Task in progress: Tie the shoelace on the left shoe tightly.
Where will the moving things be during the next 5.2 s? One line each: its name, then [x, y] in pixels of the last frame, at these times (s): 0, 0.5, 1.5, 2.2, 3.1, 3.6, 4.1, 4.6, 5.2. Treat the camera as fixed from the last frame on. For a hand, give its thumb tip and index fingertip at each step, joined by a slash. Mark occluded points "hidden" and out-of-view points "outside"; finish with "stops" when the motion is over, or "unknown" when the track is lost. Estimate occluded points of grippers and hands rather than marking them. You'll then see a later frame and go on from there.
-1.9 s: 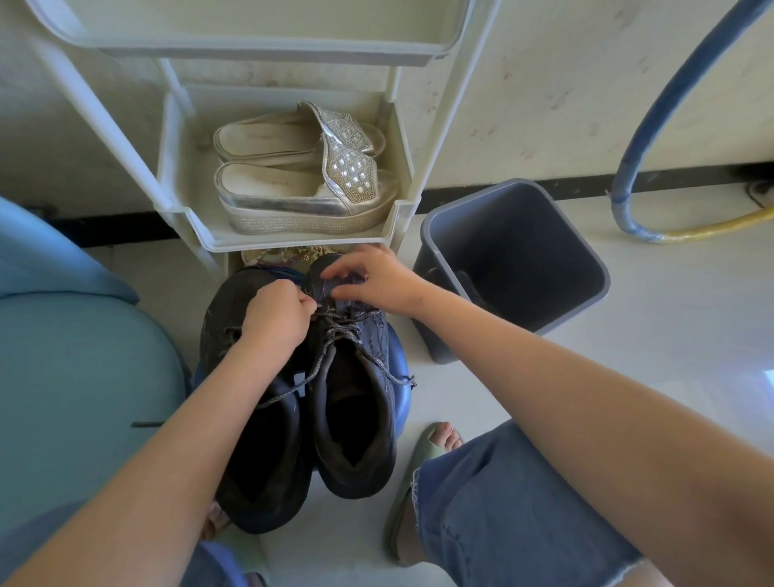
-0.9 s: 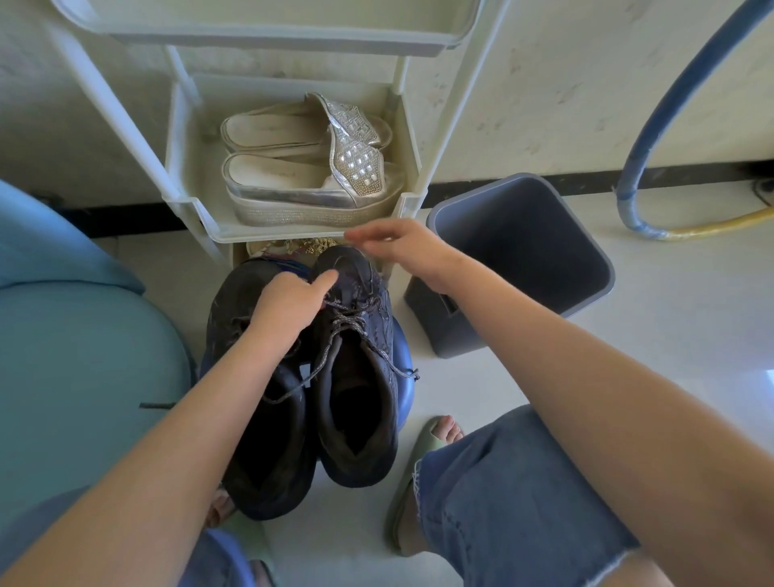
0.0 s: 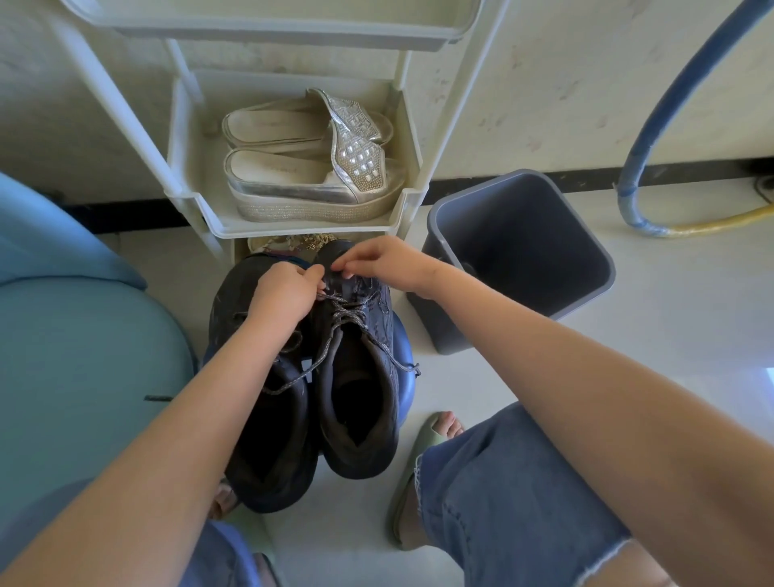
left hand: [317, 263]/[324, 292] [319, 271]/[335, 283] [322, 275]/[319, 270] [358, 311]/[335, 283] [344, 309]/[347, 313] [349, 307]/[347, 310] [342, 286]/[341, 283] [338, 289]/[337, 281] [333, 294]/[336, 293]
right hand: [351, 268]/[336, 269] [379, 301]/[362, 297] [365, 301]/[364, 299] [378, 298]/[374, 290] [374, 290]/[377, 289] [376, 314]/[387, 324] [374, 299]/[371, 305] [372, 291]/[371, 272] [381, 295]/[381, 294]

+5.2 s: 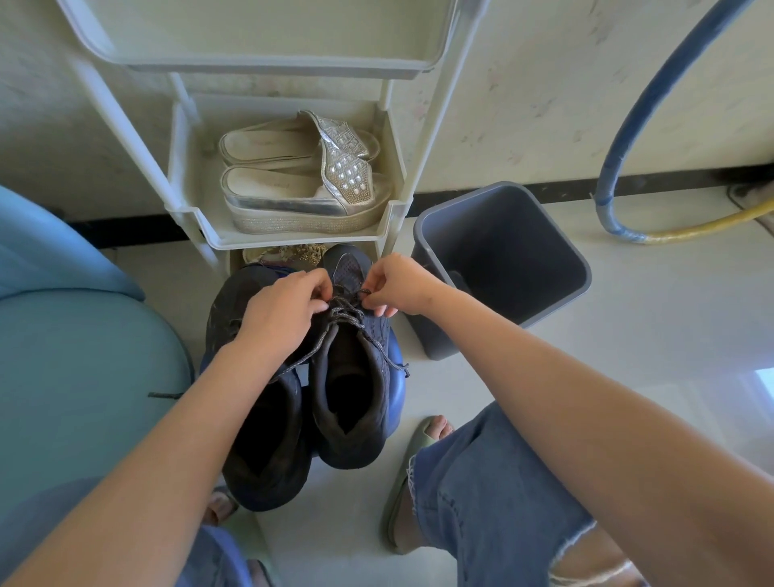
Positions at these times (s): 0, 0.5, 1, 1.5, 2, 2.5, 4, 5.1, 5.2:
left hand: [324, 300]/[327, 299] [320, 285]/[325, 280] [333, 277]/[339, 281] [352, 287]/[364, 290] [327, 304]/[332, 301] [326, 299]/[333, 296] [318, 316]/[316, 324] [316, 301]/[294, 311] [336, 336]/[301, 329]
right hand: [370, 301]/[370, 300] [376, 303]/[369, 293] [361, 316]/[363, 320] [346, 315]/[364, 329] [367, 321]/[368, 325] [366, 324]/[375, 331] [379, 322]/[375, 334] [346, 324]/[363, 316] [339, 323]/[357, 302]

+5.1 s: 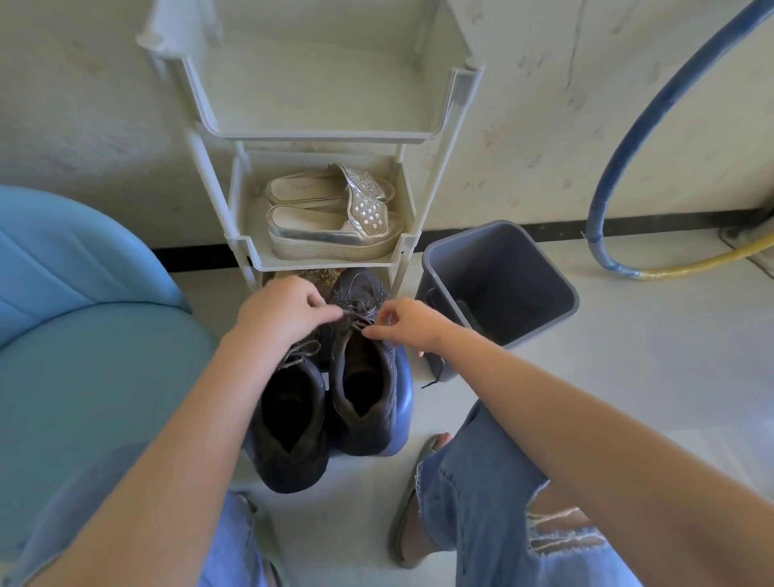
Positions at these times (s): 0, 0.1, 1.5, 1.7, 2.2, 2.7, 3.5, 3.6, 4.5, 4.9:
left hand: [342, 308]/[324, 316] [356, 338]/[327, 334] [347, 343]/[354, 326] [348, 343]/[358, 322] [354, 334]/[341, 318] [356, 330]/[350, 310] [330, 348]/[337, 333] [347, 352]/[345, 320] [355, 350]/[352, 334] [359, 369]/[351, 319]
right hand: [364, 331]/[378, 327] [358, 331]/[373, 315] [373, 331]/[361, 329] [381, 330]/[363, 333] [378, 320]/[384, 326] [388, 334]/[401, 333] [398, 343]/[406, 348] [390, 350]/[398, 342] [393, 352]/[404, 356] [388, 304]/[385, 312]

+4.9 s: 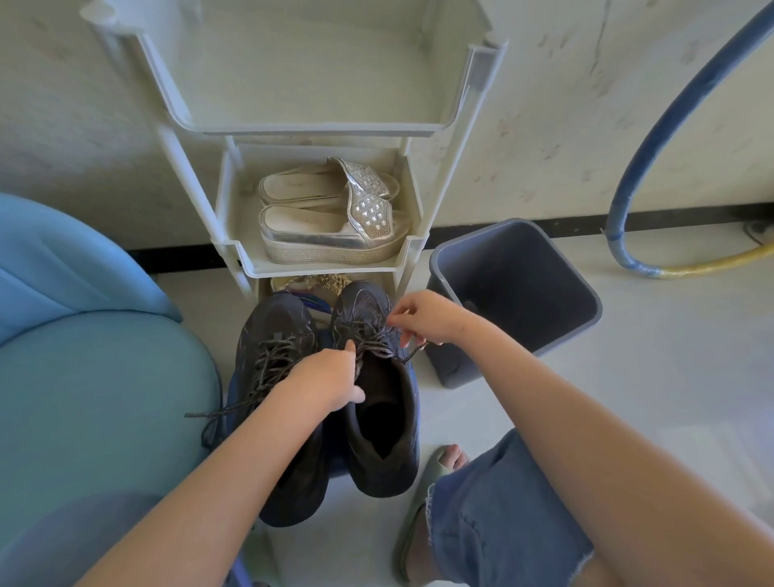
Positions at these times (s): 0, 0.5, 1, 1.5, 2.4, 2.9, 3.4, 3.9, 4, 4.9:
dark speckled shoelace: [373, 341] [373, 344] [372, 346] [374, 343] [373, 348] [377, 357] [372, 353] [376, 356] [377, 356] [373, 346]
left hand: [360, 388]/[352, 332] [353, 387]/[347, 332] [353, 386]/[349, 331] [373, 361]/[343, 340] [360, 322]/[353, 321] [371, 345]/[330, 315] [364, 342]/[330, 317] [367, 347]/[322, 308] [364, 346]/[324, 308] [360, 367]/[336, 377]
right hand: [392, 315]/[389, 323] [361, 323]/[364, 323] [368, 326]/[367, 328] [392, 314]/[390, 321] [379, 333]/[377, 332] [374, 349]/[389, 345] [373, 338]/[391, 342] [377, 340]/[395, 338] [380, 339]/[393, 339] [403, 362]/[418, 365]

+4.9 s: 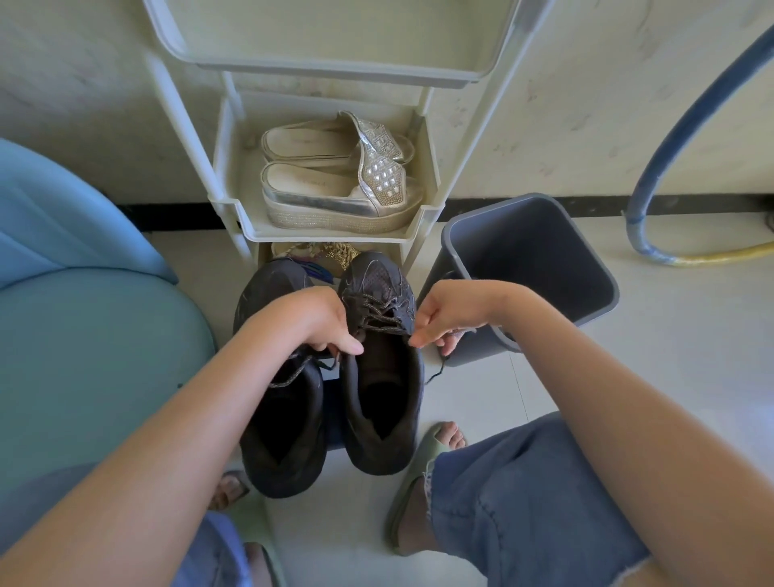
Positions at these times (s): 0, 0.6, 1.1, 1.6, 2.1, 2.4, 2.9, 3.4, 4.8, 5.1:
dark speckled shoelace: [380, 322] [379, 326] [380, 328] [388, 347] [403, 378] [409, 386] [405, 380] [383, 332] [370, 334] [372, 330]
left hand: [365, 344]/[339, 352] [340, 340]/[327, 357] [351, 209]/[343, 203] [419, 55]/[449, 73] outside outside [440, 5]/[471, 3] [324, 279]/[332, 286] [363, 339]/[355, 340] [362, 341]/[358, 341]
right hand: [410, 341]/[426, 344] [430, 344]/[421, 352] [428, 247]/[415, 259] [449, 148]/[411, 142] [498, 34]/[483, 45] [528, 10]/outside [554, 10]/[541, 23] [407, 284]/[420, 279] [372, 326]/[376, 327] [372, 307]/[376, 308]

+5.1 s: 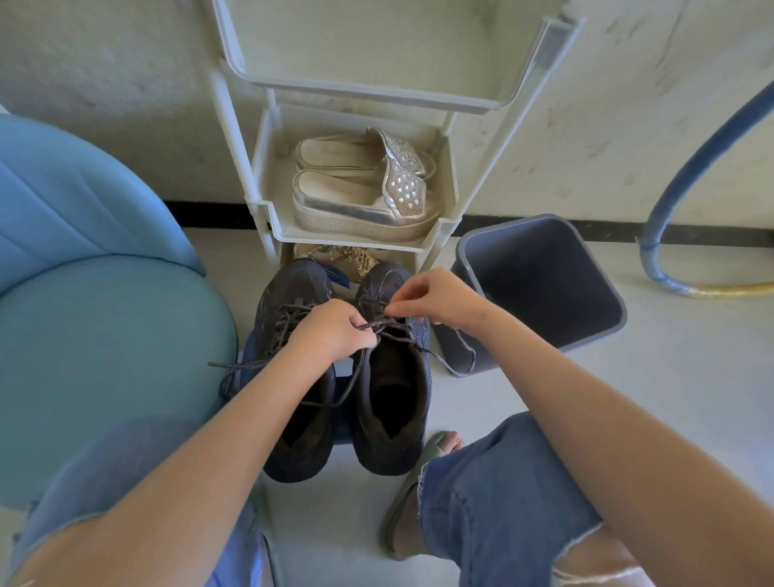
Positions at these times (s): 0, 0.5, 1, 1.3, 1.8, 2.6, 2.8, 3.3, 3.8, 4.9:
left hand: [375, 339]/[371, 340] [383, 352]/[374, 338] [379, 352]/[386, 334] [379, 352]/[384, 344] [368, 302]/[375, 307] [375, 304]/[372, 312] [373, 305]/[370, 311] [383, 300]/[381, 302] [370, 300]/[373, 302] [358, 296]/[365, 297]
right hand: [387, 308]/[390, 310] [383, 317]/[378, 315] [393, 332]/[405, 339] [393, 319]/[418, 336] [418, 343]/[424, 343] [400, 315]/[394, 314] [396, 319]/[392, 316] [395, 325]/[405, 325] [406, 300]/[398, 296] [397, 294]/[398, 295]

